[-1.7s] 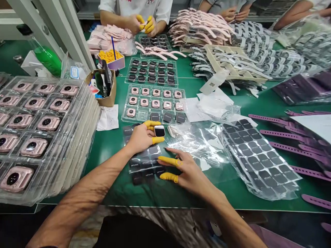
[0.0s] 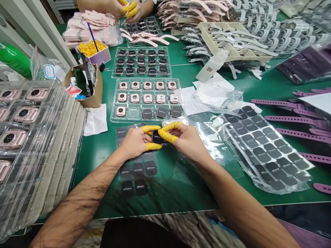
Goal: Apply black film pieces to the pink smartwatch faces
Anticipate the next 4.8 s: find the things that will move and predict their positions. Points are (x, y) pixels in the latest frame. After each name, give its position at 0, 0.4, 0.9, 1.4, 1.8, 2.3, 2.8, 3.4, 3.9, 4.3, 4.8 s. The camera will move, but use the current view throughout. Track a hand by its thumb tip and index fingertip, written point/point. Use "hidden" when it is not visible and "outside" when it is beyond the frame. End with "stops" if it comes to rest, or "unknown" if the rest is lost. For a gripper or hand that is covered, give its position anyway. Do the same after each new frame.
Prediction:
pink smartwatch body: (158, 137) (158, 137) (158, 136) (158, 137) (158, 137) (158, 136) (143, 121) (132, 114) stops
pink smartwatch body: (121, 110) (121, 110) (121, 110) (121, 110) (121, 110) (121, 110) (121, 110) (118, 110) (120, 109) (151, 136) (146, 131)
black film piece: (158, 137) (158, 137) (158, 136) (158, 136) (158, 137) (158, 136) (143, 121) (132, 114) stops
left hand: (165, 150)/(160, 130) (163, 150)/(161, 130) (162, 149)/(160, 129) (164, 149)/(161, 130) (164, 150)/(160, 130) (163, 149)/(160, 131) (155, 131)/(146, 115) (116, 115)/(120, 111) (128, 111)/(128, 105) (165, 151)/(157, 131) (155, 142)/(147, 126)

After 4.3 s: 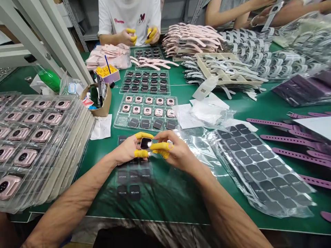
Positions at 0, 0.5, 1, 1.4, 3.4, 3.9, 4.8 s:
black film piece: (134, 192) (134, 192) (134, 192) (134, 192) (143, 228) (148, 145) (149, 146)
small white wiping cloth: (165, 138) (165, 138) (156, 140) (160, 141) stops
left hand: (154, 155)/(152, 139) (150, 149)/(145, 135) (149, 154)/(148, 140) (149, 152)/(147, 139) (149, 154)/(148, 140) (150, 156)/(150, 142) (150, 155)/(150, 142)
right hand: (161, 146)/(154, 148) (165, 144)/(167, 140) (146, 143)/(145, 142) (148, 168)/(142, 155) (145, 207)/(145, 206) (146, 144)/(153, 143) (146, 142)/(153, 142)

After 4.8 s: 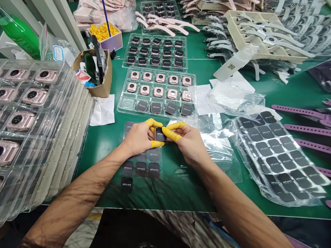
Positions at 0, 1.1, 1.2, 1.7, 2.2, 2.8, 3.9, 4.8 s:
pink smartwatch body: (160, 134) (127, 103) stops
pink smartwatch body: (132, 87) (130, 87) (130, 87) (134, 78) (167, 126) (155, 125) stops
black film piece: (160, 134) (127, 103) stops
black film piece: (127, 185) (127, 185) (127, 185) (127, 185) (127, 185) (127, 185) hidden (173, 185)
small white wiping cloth: (175, 129) (175, 129) (175, 129) (175, 129) (174, 129) (173, 129) (186, 126) (186, 126)
right hand: (161, 131)/(166, 130) (147, 147)/(146, 140) (147, 147)/(146, 139) (155, 145)/(153, 136) (172, 127)/(173, 122) (182, 127)/(181, 120) (147, 176)/(137, 163) (163, 169)/(167, 172)

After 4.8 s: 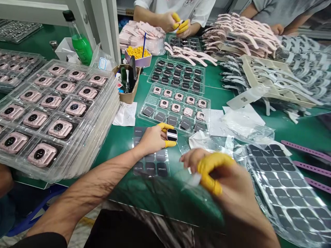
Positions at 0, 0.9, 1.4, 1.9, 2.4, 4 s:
pink smartwatch body: (172, 135) (177, 141) (177, 140) (162, 110) hidden (159, 97)
pink smartwatch body: (164, 104) (164, 104) (164, 104) (164, 104) (166, 101) (168, 136)
black film piece: (193, 181) (177, 141) (176, 141) (161, 110) hidden (159, 97)
left hand: (175, 147)/(174, 131) (174, 149)/(179, 135) (175, 149)/(178, 137) (171, 118)/(164, 101) (160, 103)/(163, 97) (175, 148)/(169, 131)
right hand: (185, 167)/(189, 170) (179, 138)/(181, 138) (179, 136)/(179, 138) (153, 160)/(159, 157) (152, 162)/(159, 161) (199, 144)/(199, 142)

